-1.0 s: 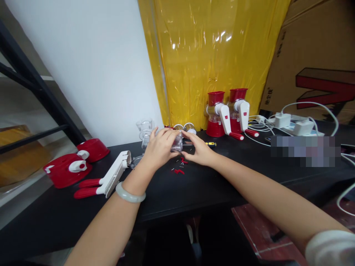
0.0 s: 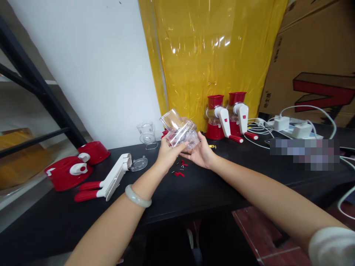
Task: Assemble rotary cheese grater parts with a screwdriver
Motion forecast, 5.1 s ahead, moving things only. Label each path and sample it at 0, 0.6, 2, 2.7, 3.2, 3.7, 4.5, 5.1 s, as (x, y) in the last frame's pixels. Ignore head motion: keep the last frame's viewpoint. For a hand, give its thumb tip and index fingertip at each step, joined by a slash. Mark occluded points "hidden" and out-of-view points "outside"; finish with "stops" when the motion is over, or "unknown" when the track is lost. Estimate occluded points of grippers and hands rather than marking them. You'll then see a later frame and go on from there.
clear plastic grater housing: (180, 132) (178, 129) (172, 131) (172, 131) (172, 130) (158, 124) (138, 119) (139, 119)
black and yellow screwdriver: (211, 146) (211, 146) (211, 146) (211, 146) (211, 146) (191, 146) (185, 134) (183, 137)
left hand: (186, 142)/(174, 132) (185, 143)/(170, 136) (177, 139)/(167, 135) (178, 138)/(169, 134) (177, 137)/(168, 133) (160, 132)/(156, 129) (142, 127)/(135, 126) (144, 129)/(137, 127)
right hand: (198, 131)/(185, 136) (201, 132)/(186, 138) (183, 148)/(186, 134) (184, 146)/(187, 132) (185, 144)/(188, 129) (201, 149)/(199, 146) (194, 146)/(197, 145) (192, 148)/(195, 147)

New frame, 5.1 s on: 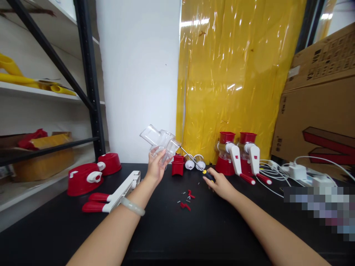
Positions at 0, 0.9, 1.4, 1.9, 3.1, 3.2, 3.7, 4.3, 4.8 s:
clear plastic grater housing: (163, 143) (163, 142) (163, 143) (162, 143) (160, 143) (161, 142) (176, 125) (188, 124) (190, 123)
left hand: (165, 151)/(159, 149) (167, 152)/(159, 148) (166, 152)/(158, 148) (166, 152)/(157, 148) (164, 151)/(156, 147) (164, 151)/(155, 147) (178, 139)/(168, 129) (187, 133)/(182, 118) (192, 133)/(184, 117)
right hand: (204, 179)/(206, 179) (206, 177)/(206, 176) (204, 179)/(206, 179) (203, 179)/(205, 181) (206, 175)/(204, 169) (204, 176)/(204, 169) (203, 175)/(200, 173) (197, 183)/(198, 181) (199, 183)/(199, 169)

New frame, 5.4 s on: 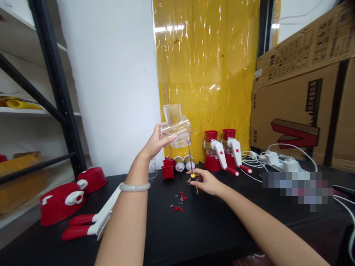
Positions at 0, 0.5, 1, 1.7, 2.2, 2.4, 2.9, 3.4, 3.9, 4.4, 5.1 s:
black and yellow screwdriver: (191, 167) (193, 167) (194, 169) (195, 169) (196, 170) (196, 170) (197, 171) stops
right hand: (188, 184)/(187, 175) (191, 186)/(191, 166) (193, 187)/(190, 166) (195, 191)/(191, 165) (198, 190)/(189, 168) (196, 191)/(191, 167) (198, 193)/(189, 169) (201, 194)/(188, 174) (199, 192)/(191, 170) (200, 195)/(191, 166) (204, 200)/(194, 161)

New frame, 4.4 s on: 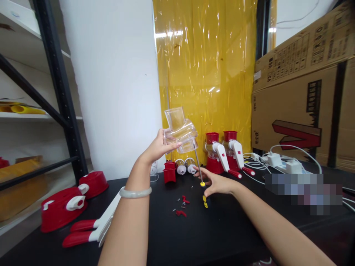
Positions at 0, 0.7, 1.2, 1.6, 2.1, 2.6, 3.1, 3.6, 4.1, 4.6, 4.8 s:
clear plastic grater housing: (180, 132) (180, 132) (180, 132) (176, 129) (176, 164) (177, 167) (177, 164) (172, 163) (157, 164) (157, 161) (155, 164)
black and yellow screwdriver: (200, 175) (201, 176) (202, 175) (202, 175) (210, 160) (209, 161) (208, 160) (215, 156) (203, 164) (210, 153) (208, 160)
left hand: (181, 144)/(172, 132) (180, 143)/(172, 132) (181, 143)/(172, 133) (177, 136)/(168, 131) (178, 175)/(170, 165) (180, 177)/(169, 170) (180, 175)/(167, 167) (175, 172)/(164, 166) (148, 166)/(159, 167) (158, 166)/(164, 166) (164, 169)/(163, 166)
right hand: (204, 199)/(193, 169) (208, 203)/(196, 164) (205, 199)/(192, 169) (202, 191)/(196, 189) (204, 170)/(205, 170) (202, 170)/(202, 169) (196, 170)/(196, 160) (205, 163)/(205, 160) (209, 172)/(205, 162) (219, 155)/(218, 168) (219, 157)/(221, 167)

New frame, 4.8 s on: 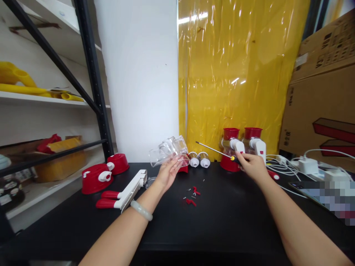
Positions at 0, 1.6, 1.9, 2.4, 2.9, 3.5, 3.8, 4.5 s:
clear plastic grater housing: (169, 151) (180, 158) (180, 159) (179, 157) (178, 159) (178, 161) (176, 159) (174, 158)
left hand: (178, 158)/(176, 155) (186, 168)/(183, 160) (187, 168)/(183, 160) (186, 168)/(182, 160) (186, 170)/(181, 160) (187, 172)/(182, 155) (186, 172)/(179, 155) (185, 171)/(177, 154)
right hand: (236, 153)/(237, 163) (257, 143)/(249, 154) (248, 145)/(248, 150) (248, 148)/(246, 147) (255, 148)/(251, 147) (254, 149)/(253, 150) unknown

